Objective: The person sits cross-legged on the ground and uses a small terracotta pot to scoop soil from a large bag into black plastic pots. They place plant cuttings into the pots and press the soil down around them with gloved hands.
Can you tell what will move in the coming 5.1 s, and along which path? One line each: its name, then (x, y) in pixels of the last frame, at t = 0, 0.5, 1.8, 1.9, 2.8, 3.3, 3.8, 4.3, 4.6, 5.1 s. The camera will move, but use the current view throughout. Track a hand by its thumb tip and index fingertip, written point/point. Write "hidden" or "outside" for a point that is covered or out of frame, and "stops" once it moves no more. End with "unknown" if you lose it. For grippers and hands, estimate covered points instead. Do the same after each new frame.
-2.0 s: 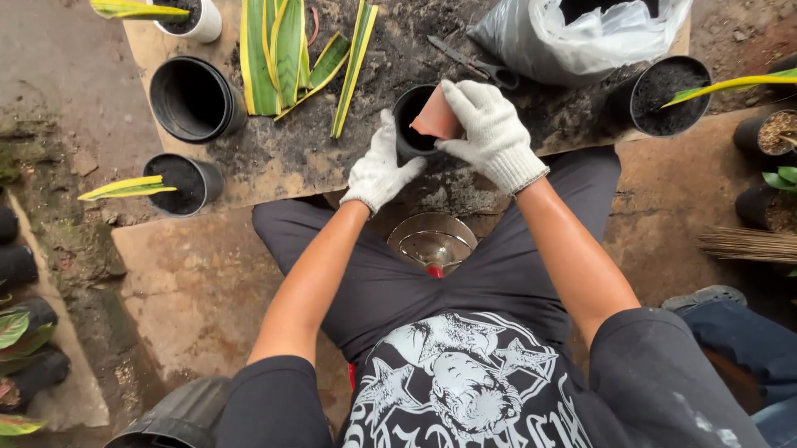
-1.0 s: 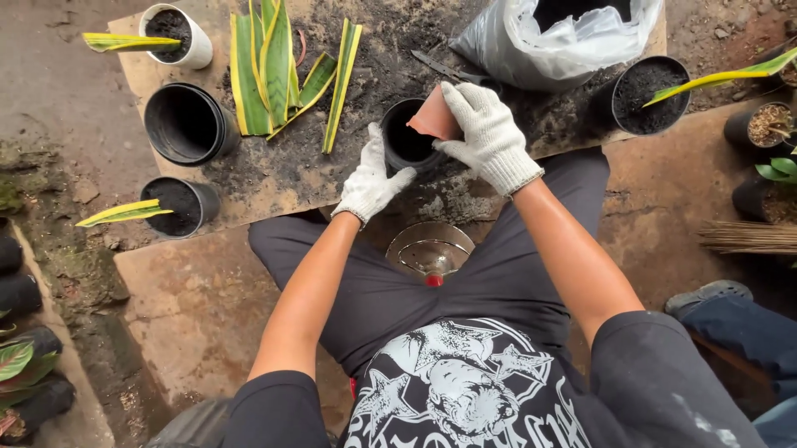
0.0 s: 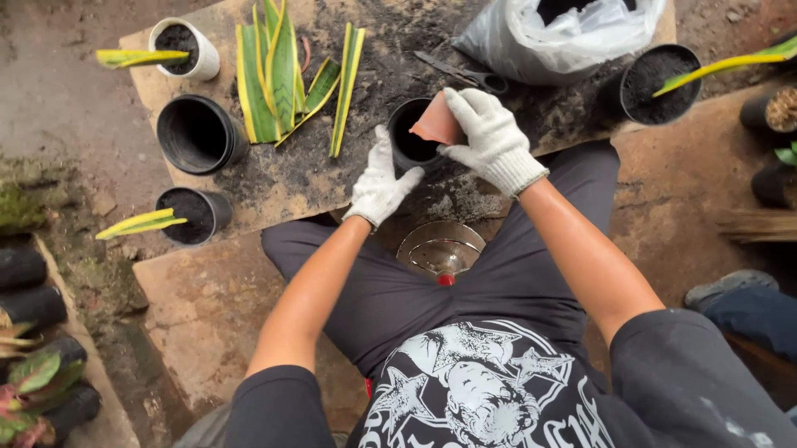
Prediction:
small terracotta pot: (438, 121) (439, 124) (438, 117) (434, 113) (447, 107) (449, 117) (433, 145) (448, 166) (464, 123) (412, 139)
left hand: (417, 169)/(379, 130) (416, 171)/(379, 131) (415, 166)/(377, 127) (415, 166)/(377, 126) (414, 164)/(374, 128) (396, 154)/(387, 152) (440, 175)/(399, 134) (456, 178)/(422, 139) (442, 196)/(410, 147) (423, 197)/(411, 154)
right hand: (447, 155)/(449, 94) (447, 157)/(449, 98) (435, 135)/(457, 79) (430, 137)/(450, 79) (442, 130)/(469, 74) (443, 131)/(474, 80) (446, 139)/(442, 111) (437, 199)/(443, 118) (466, 154)/(487, 69) (434, 151)/(394, 106)

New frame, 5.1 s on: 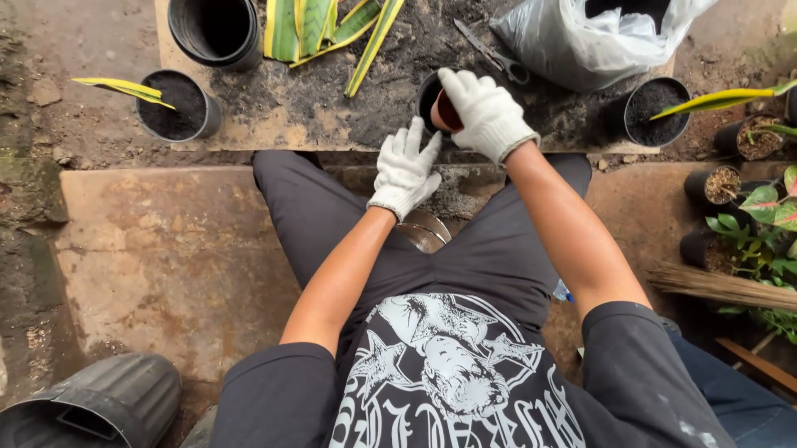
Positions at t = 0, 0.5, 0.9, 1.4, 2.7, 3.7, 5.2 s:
small terracotta pot: (448, 111) (437, 110) (435, 107) (441, 98) (433, 100) stops
right hand: (464, 130)/(444, 72) (449, 129)/(439, 85) (444, 128)/(440, 82) (440, 124)/(453, 81) (442, 124)/(447, 78) (439, 126)/(455, 88) (436, 126)/(453, 84)

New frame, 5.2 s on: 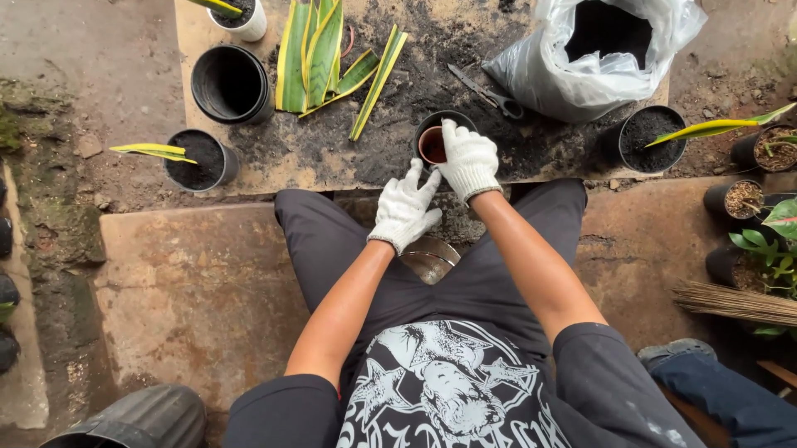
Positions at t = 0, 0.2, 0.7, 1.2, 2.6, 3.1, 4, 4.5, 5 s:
small terracotta pot: (436, 144) (435, 145) (437, 138) (436, 141) (483, 149) (641, 37) (618, 62) stops
left hand: (435, 216)/(435, 174) (436, 216)/(436, 175) (437, 215)/(436, 174) (435, 216)/(434, 174) (469, 139)/(476, 125) (559, 62)/(515, 53) (574, 85)/(571, 77) (562, 98)/(547, 75) (557, 97)/(546, 79)
right hand: (438, 163)/(452, 124) (438, 164)/(452, 122) (442, 161)/(452, 119) (442, 163)/(453, 124) (485, 163)/(509, 128) (631, 65)/(681, 24) (616, 73)/(627, 46) (631, 61)/(630, 44) (636, 59)/(637, 40)

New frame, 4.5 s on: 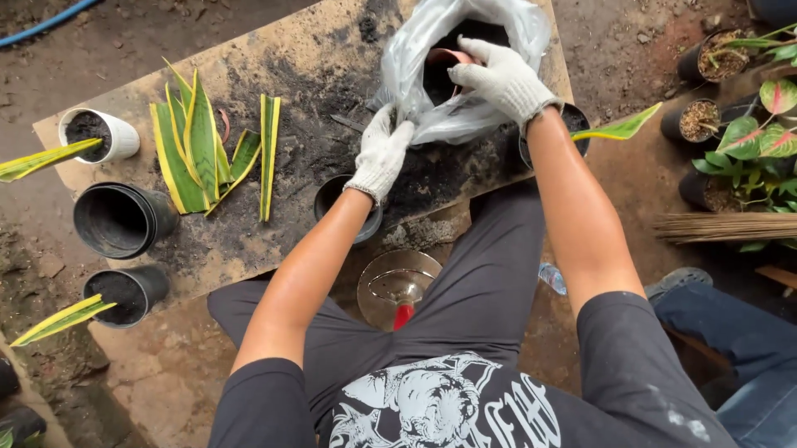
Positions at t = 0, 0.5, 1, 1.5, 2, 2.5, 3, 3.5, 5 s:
small terracotta pot: (448, 75) (445, 78) (456, 90) (377, 214) (375, 194) (373, 193) (359, 188) (370, 205) (352, 201)
left hand: (410, 132)/(395, 104) (404, 134)/(395, 109) (381, 159)/(369, 134) (345, 262)/(317, 229) (340, 238)/(310, 209) stops
right hand: (455, 79)/(455, 51) (457, 78)/(460, 46) (479, 95)/(472, 61) (382, 221)/(390, 175) (373, 205)/(390, 158) (373, 206)/(389, 157) (360, 204)/(369, 154) (372, 218)/(382, 165) (355, 219)/(366, 170)

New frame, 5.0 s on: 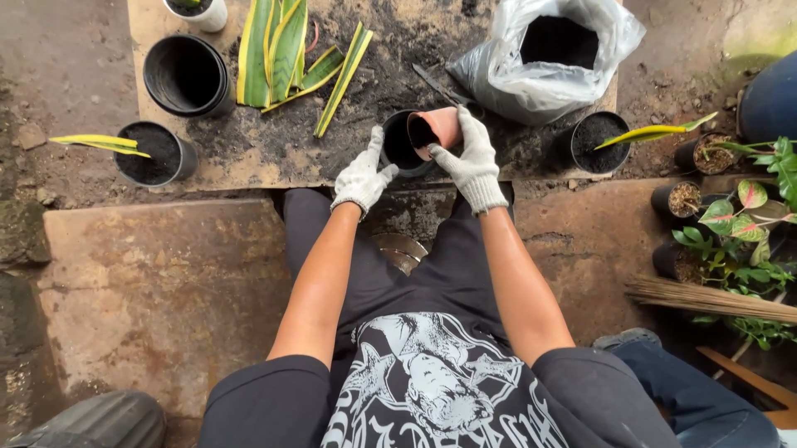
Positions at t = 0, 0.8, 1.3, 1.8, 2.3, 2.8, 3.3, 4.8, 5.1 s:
small terracotta pot: (435, 131) (451, 131) (458, 137) (437, 133) (441, 133) (457, 126) (457, 137) (461, 123) (459, 130)
right hand: (431, 148)/(461, 107) (446, 146)/(482, 105) (452, 151)/(488, 114) (434, 149)/(472, 111) (435, 145)/(470, 107) (450, 137)/(489, 105) (454, 151)/(491, 115) (460, 145)/(492, 105) (458, 154)/(489, 110)

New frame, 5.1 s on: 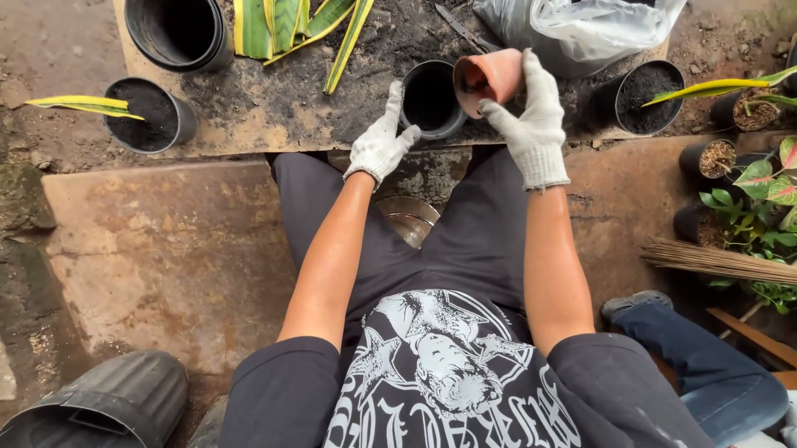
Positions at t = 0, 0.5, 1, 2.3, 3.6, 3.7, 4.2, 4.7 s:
small terracotta pot: (488, 80) (486, 85) (481, 94) (426, 125) (410, 86) (409, 92) (411, 95) (404, 82)
left hand: (414, 133)/(394, 85) (411, 133)/(392, 85) (404, 124)/(389, 84) (439, 156)/(406, 106) (397, 164)/(398, 119) (399, 164)/(399, 119) (396, 162)/(399, 120) (400, 156)/(399, 127)
right hand: (485, 109)/(526, 55) (482, 117)/(514, 63) (476, 118)/(513, 69) (417, 147)/(452, 81) (415, 117)/(412, 52) (418, 116)/(410, 57) (421, 117)/(415, 62) (414, 108)/(412, 53)

